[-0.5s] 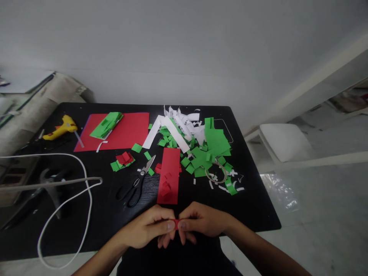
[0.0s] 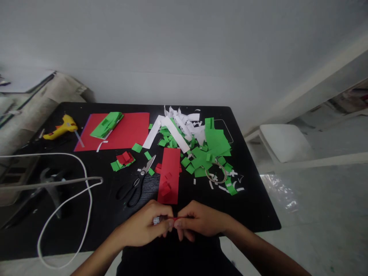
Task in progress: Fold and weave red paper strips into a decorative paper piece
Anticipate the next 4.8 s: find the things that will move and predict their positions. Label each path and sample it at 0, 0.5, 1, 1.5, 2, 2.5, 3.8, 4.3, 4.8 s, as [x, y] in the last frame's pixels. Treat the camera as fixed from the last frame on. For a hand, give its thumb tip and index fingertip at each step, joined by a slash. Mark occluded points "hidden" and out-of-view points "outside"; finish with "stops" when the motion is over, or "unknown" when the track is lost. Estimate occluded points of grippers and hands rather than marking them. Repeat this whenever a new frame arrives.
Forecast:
small folded red paper strip: [175, 221] [174, 220] [174, 219] [172, 208] [172, 195] stops
left hand: [175, 223]/[170, 233] [173, 220]/[169, 228] [171, 220]/[170, 228] [169, 206]/[168, 215] [167, 199]/[170, 195] [170, 196]/[171, 191] [171, 197]/[171, 192] [168, 194]/[169, 191] [170, 192]/[171, 189]
right hand: [172, 226]/[181, 242] [173, 225]/[179, 240] [172, 224]/[174, 236] [172, 207]/[173, 219] [172, 199]/[170, 192] [171, 199]/[173, 186] [173, 195]/[175, 185] [172, 199]/[175, 187] [172, 199]/[173, 187]

